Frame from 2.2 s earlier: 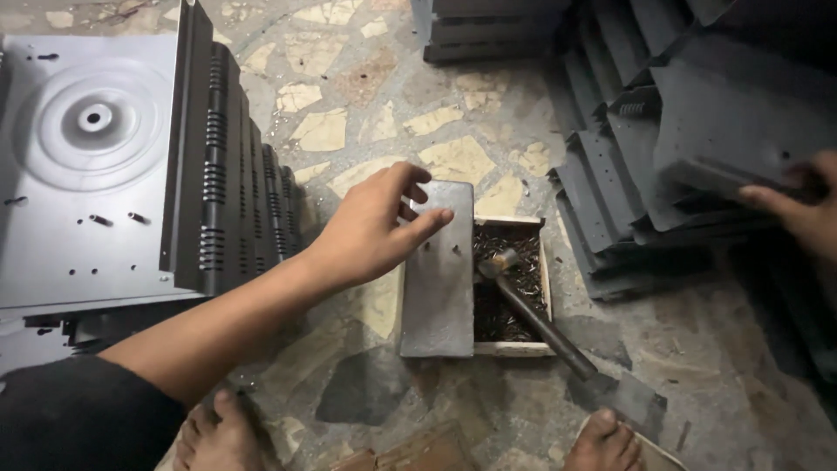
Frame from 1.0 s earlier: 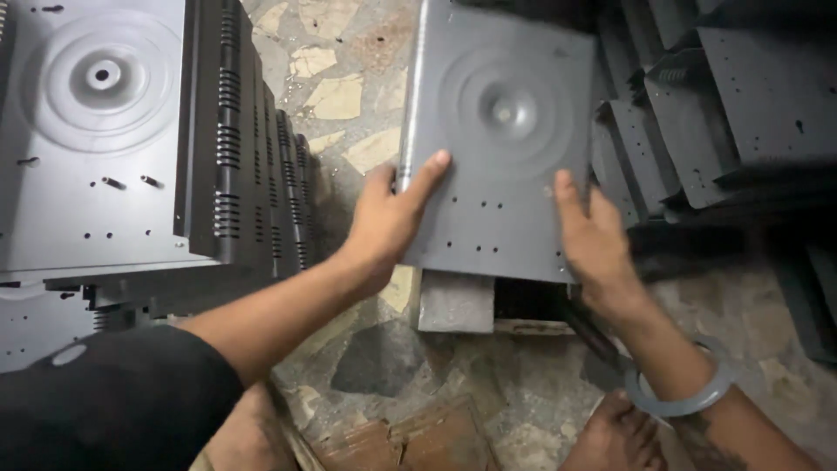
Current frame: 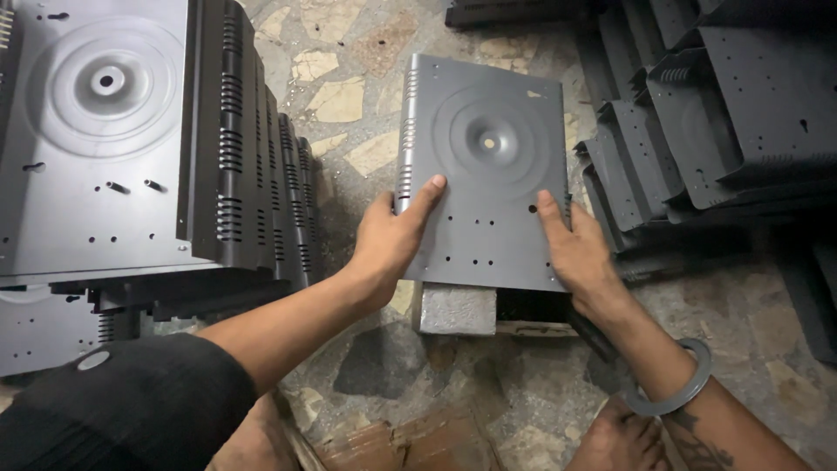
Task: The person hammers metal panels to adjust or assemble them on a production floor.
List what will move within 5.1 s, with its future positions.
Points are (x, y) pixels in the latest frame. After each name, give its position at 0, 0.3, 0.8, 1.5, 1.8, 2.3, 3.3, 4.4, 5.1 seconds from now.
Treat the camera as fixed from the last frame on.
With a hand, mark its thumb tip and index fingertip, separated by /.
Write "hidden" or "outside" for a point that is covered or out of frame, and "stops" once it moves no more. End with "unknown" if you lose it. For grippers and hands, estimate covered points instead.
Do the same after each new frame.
hammer: (590, 334) (590, 334) (590, 334) (590, 334) (590, 334) (590, 334) (552, 271) (715, 148) (529, 253)
right hand: (544, 196)/(534, 211) (545, 195)/(538, 216) (548, 194)/(543, 206) (548, 191)/(541, 210) (549, 190)/(540, 207) (586, 206)/(574, 212) (539, 294)/(554, 311) (591, 370)/(606, 378) (527, 290)/(556, 305)

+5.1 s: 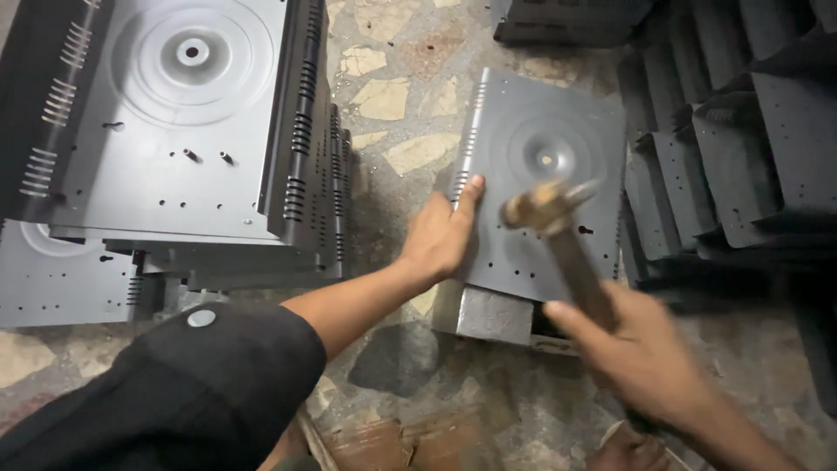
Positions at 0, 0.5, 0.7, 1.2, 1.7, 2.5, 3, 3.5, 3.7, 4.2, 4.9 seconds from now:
grey metal panel: (539, 187) (536, 184) (530, 188) (465, 151) (467, 146) (469, 139) (468, 138) (474, 143) (475, 161) (479, 162) (481, 161)
hammer: (575, 268) (571, 268) (676, 263) (589, 282) (582, 254) (582, 254) (582, 254) (582, 254) (582, 254) (582, 254) (572, 295)
left hand: (476, 178)/(450, 217) (473, 178)/(445, 216) (464, 172)/(437, 209) (403, 146)/(389, 187) (405, 142)/(385, 182) (410, 135)/(389, 177) (410, 136)/(387, 176) (422, 149)/(402, 186) (423, 165)/(401, 197) (432, 162)/(403, 189) (436, 165)/(410, 193)
right hand: (555, 305)/(581, 324) (562, 304)/(577, 321) (617, 288)/(621, 289) (553, 292)/(561, 276) (537, 308)/(536, 309) (559, 270)/(549, 258) (550, 259)/(553, 242) (571, 237)/(546, 233) (562, 261)/(545, 254) (559, 262)/(539, 254) (566, 309)/(583, 294)

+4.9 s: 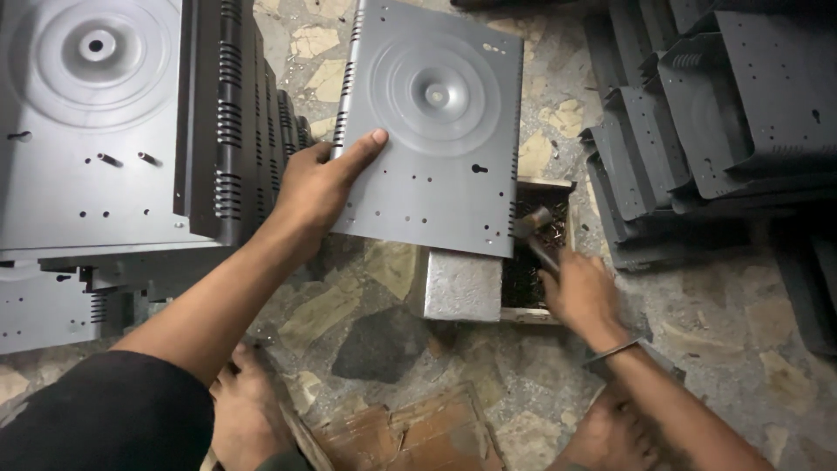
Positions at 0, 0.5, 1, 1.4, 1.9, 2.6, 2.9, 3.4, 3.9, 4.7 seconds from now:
grey metal panel: (430, 128) (429, 127) (432, 128) (429, 122) (426, 126) (484, 109) (121, 65) (56, 86) (68, 68) outside
hammer: (547, 259) (577, 287) (590, 279) (599, 273) (609, 267) (577, 308) stops
stack of grey metal panels: (144, 131) (144, 131) (144, 131) (144, 131) (144, 131) (144, 131) (144, 131) (144, 131) (142, 169) outside
left hand: (379, 137)/(363, 170) (378, 136)/(362, 169) (380, 134)/(368, 165) (380, 132)/(368, 162) (375, 136)/(367, 162) (383, 130)/(374, 133) outside outside (269, 102)/outside outside
right hand: (545, 274)/(561, 257) (571, 309)/(574, 315) (617, 385)/(630, 398) (620, 391)/(624, 407) (580, 303)/(595, 309) (582, 206)/(580, 167) (294, 103)/(295, 54) (213, 118)/(234, 95) (310, 175)/(289, 177) (81, 189)/(103, 184)

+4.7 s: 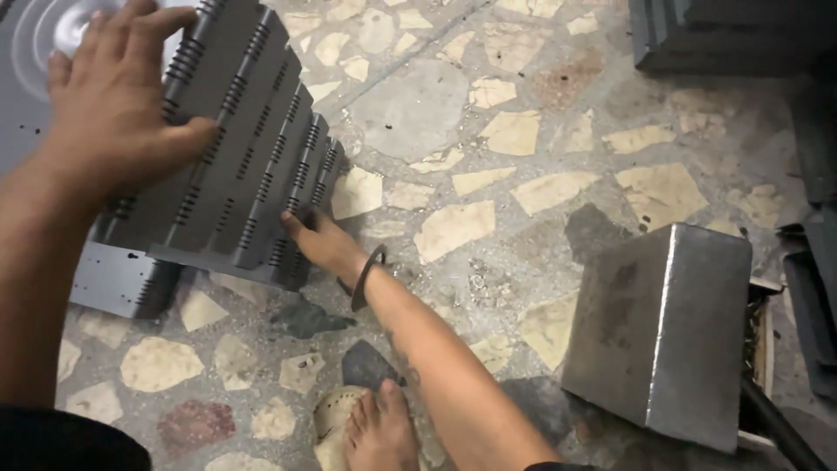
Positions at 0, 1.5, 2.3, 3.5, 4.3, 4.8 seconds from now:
stack of grey metal panels: (203, 157) (370, 221) stops
small metal pin: hidden hidden (679, 296) (673, 304) (660, 298) (690, 307)
small metal pin: hidden hidden (697, 301) (700, 313) (703, 312) (723, 317)
left hand: (201, 134)/(181, 18) (677, 278)/(669, 233) (657, 298)/(674, 270) (646, 288)/(645, 279) (636, 290)/(641, 285) (647, 299)/(657, 268)
right hand: (284, 216)/(291, 210) (661, 318)/(660, 315) (680, 298)/(684, 281) (688, 311)/(688, 296) (695, 313)/(692, 298) outside

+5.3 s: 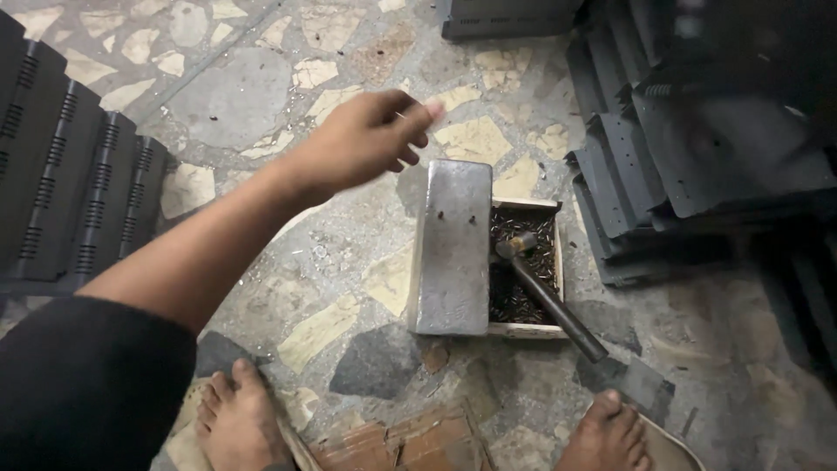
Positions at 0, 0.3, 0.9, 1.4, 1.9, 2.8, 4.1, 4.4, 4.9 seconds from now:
grey metal panel: (752, 46) (573, 93) (478, 158) (472, 168) (473, 171) (468, 170) stops
hammer: (545, 293) (545, 293) (545, 293) (545, 293) (545, 293) (545, 293) (607, 225) (569, 194) hidden
left hand: (436, 119)/(421, 122) (362, 59)/(413, 131) (426, 164)/(412, 163) (427, 173)/(399, 176) (430, 175)/(401, 181) (422, 174)/(401, 183) stops
right hand: (622, 372)/(630, 387) (609, 189)/(599, 183) (546, 178)/(531, 194) (530, 185)/(518, 202) (530, 187)/(517, 200) (525, 183)/(515, 196) (587, 215)/(592, 231) (543, 241)/(549, 251) (606, 394)/(606, 416)

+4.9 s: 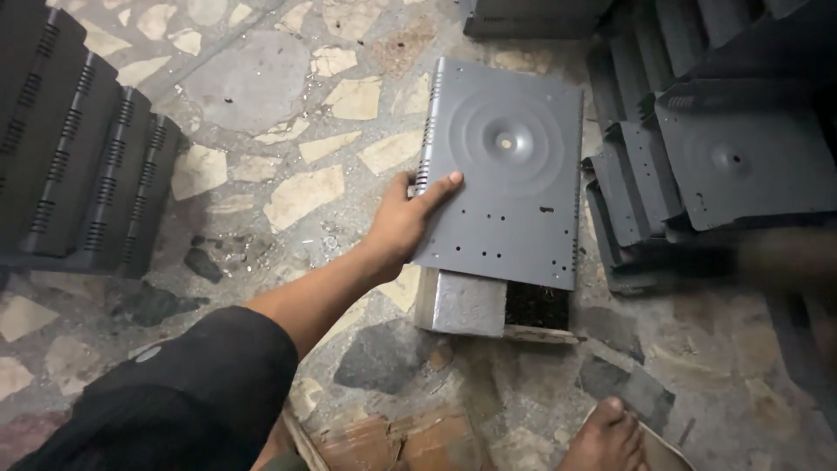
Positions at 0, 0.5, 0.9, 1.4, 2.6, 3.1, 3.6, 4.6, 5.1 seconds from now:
grey metal panel: (502, 174) (501, 176) (499, 164) (507, 179) (447, 128) stops
hammer: hidden hidden hidden (638, 178) (563, 278) (591, 326) stops
left hand: (453, 177)/(427, 182) (455, 177)/(426, 181) (451, 168)/(427, 175) (443, 166)/(432, 185) (407, 130)/(385, 151) stops
right hand: (614, 406)/(612, 428) (590, 403)/(594, 418) (555, 395)/(565, 403) (598, 268)/(604, 283) (529, 295)/(534, 270) (496, 300)/(495, 298) (517, 296)/(514, 288) (511, 246)/(510, 226) (537, 209)/(520, 207)

